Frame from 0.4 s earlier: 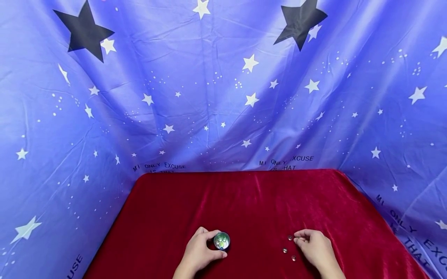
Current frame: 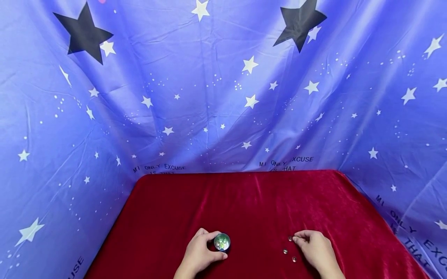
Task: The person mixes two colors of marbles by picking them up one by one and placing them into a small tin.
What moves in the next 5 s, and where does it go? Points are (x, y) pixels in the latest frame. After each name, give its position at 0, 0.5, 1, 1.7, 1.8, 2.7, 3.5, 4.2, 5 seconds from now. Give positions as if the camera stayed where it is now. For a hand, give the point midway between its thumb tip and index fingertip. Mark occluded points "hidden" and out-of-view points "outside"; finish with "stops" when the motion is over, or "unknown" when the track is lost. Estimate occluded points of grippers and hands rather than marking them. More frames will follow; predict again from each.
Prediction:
small glass marble: hidden hidden (286, 235) (276, 226) (274, 224) (254, 216) (236, 228) (228, 235) hidden
right hand: (301, 240) (297, 239) (292, 237) (282, 227) (279, 225) (259, 219) (241, 231) (234, 238) (234, 241)

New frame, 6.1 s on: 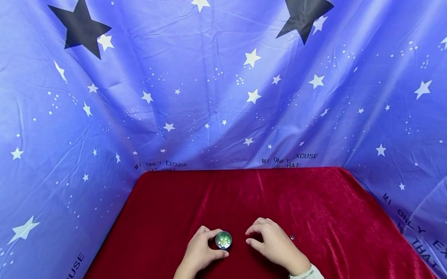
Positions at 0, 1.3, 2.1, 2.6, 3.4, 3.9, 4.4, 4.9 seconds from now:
small glass marble: (292, 237) (292, 237) (292, 237) (292, 237) (289, 232) (278, 232) (264, 233) (252, 232)
right hand: (253, 239) (295, 228) (300, 237) (300, 238) (297, 234) (285, 234) (271, 235) (258, 234)

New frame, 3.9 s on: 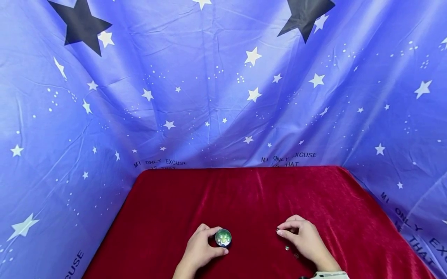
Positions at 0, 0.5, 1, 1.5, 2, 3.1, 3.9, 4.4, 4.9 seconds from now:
small glass marble: (278, 229) (264, 230) (252, 230) (237, 230) (231, 234) (230, 235) hidden hidden hidden
right hand: (285, 232) (270, 233) (257, 232) (243, 233) (236, 236) (237, 238) (241, 238) (248, 239) (256, 240)

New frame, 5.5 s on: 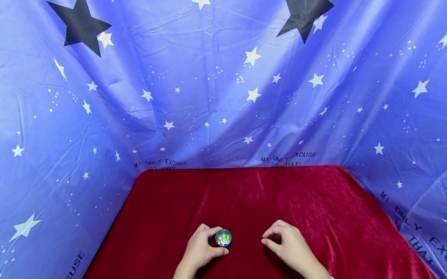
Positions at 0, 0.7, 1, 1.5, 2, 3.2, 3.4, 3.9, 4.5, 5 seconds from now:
small glass marble: (295, 255) (295, 255) (295, 255) (295, 255) (295, 255) (292, 247) (289, 243) (280, 235) (261, 230) (249, 230)
right hand: (270, 241) (285, 245) (291, 248) (299, 255) (302, 259) (299, 251) (297, 247) (287, 240) (268, 234) (255, 234)

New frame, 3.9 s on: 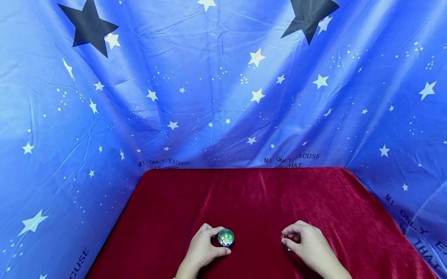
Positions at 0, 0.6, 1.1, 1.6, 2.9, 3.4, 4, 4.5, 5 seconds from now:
small glass marble: (283, 236) (264, 230) (251, 231) (240, 231) (228, 237) (229, 238) (229, 238) (229, 238) hidden
right hand: (290, 241) (271, 234) (258, 235) (247, 234) (234, 239) (235, 240) (234, 241) (234, 241) (238, 241)

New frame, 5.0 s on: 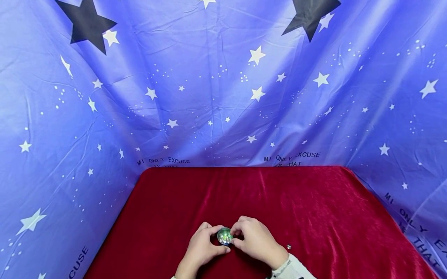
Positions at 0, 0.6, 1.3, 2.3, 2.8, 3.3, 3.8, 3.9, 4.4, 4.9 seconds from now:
small glass marble: (289, 247) (289, 247) hidden hidden (289, 242) (287, 237) (282, 231) (279, 231) (265, 227) (248, 226)
right hand: (238, 239) (248, 239) (265, 241) (293, 239) (296, 244) (294, 239) (288, 234) (286, 234) (270, 231) (253, 230)

